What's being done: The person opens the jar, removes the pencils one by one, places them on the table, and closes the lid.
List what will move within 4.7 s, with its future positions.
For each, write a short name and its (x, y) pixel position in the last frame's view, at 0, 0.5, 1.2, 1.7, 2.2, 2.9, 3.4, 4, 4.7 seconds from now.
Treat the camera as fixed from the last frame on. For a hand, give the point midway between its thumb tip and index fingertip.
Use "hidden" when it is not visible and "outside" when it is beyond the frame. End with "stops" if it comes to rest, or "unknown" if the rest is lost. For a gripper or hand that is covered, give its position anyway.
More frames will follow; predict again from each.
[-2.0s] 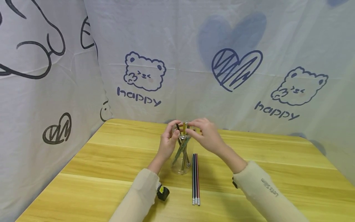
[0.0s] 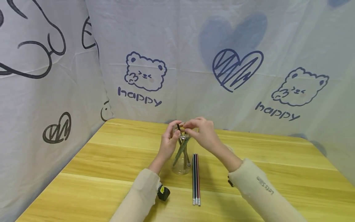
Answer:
black and white striped pencil: (185, 147) (187, 143) (191, 129) (195, 125) (199, 120) (211, 112) (219, 107) (225, 112) (220, 128)
right hand: (182, 128) (189, 120) (195, 111) (199, 108) (203, 109) (213, 103) (221, 99) (226, 104) (220, 118)

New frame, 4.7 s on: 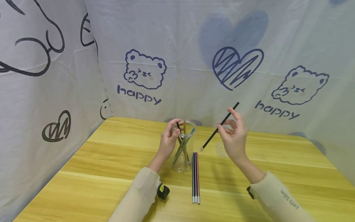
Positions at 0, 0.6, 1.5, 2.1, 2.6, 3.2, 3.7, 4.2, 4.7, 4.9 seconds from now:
black and white striped pencil: (220, 126) (217, 136) (210, 151) (208, 163) (204, 169) (202, 174) (201, 177) stops
right hand: (220, 116) (217, 124) (209, 136) (206, 146) (202, 152) (199, 157) (197, 162) (196, 163) (196, 160) (196, 158)

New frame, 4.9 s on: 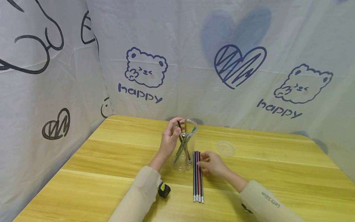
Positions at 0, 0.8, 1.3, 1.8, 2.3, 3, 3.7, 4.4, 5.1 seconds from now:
teal pencil: (185, 146) (185, 146) (185, 146) (185, 146) (185, 146) (184, 145) (185, 145) (185, 143) (190, 137)
right hand: (197, 157) (200, 136) (197, 124) (190, 124) (186, 125) (186, 130) (187, 132) (186, 129) (197, 119)

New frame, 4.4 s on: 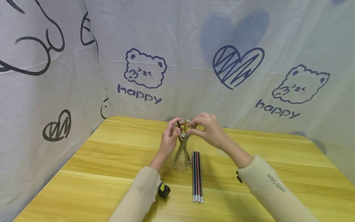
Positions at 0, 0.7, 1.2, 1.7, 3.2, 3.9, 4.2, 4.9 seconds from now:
teal pencil: (185, 142) (189, 137) (196, 126) (207, 115) (227, 109) (220, 131) (217, 139) (209, 159)
right hand: (186, 129) (196, 119) (202, 108) (213, 101) (236, 96) (223, 112) (218, 119) (207, 137)

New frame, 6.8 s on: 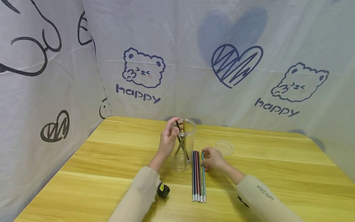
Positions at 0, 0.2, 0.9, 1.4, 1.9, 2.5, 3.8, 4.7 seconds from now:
right hand: (200, 155) (199, 156) (199, 156) (201, 141) (200, 127) (192, 122) (180, 134) (182, 131)

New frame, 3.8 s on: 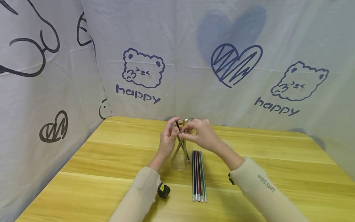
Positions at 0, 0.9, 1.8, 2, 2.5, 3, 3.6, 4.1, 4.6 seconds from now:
black and yellow striped pencil: (180, 145) (181, 141) (188, 134) (191, 125) (199, 118) (212, 111) (222, 111) (217, 128) (212, 141)
right hand: (180, 134) (182, 131) (189, 115) (191, 111) (201, 108) (218, 101) (230, 101) (221, 111) (211, 123)

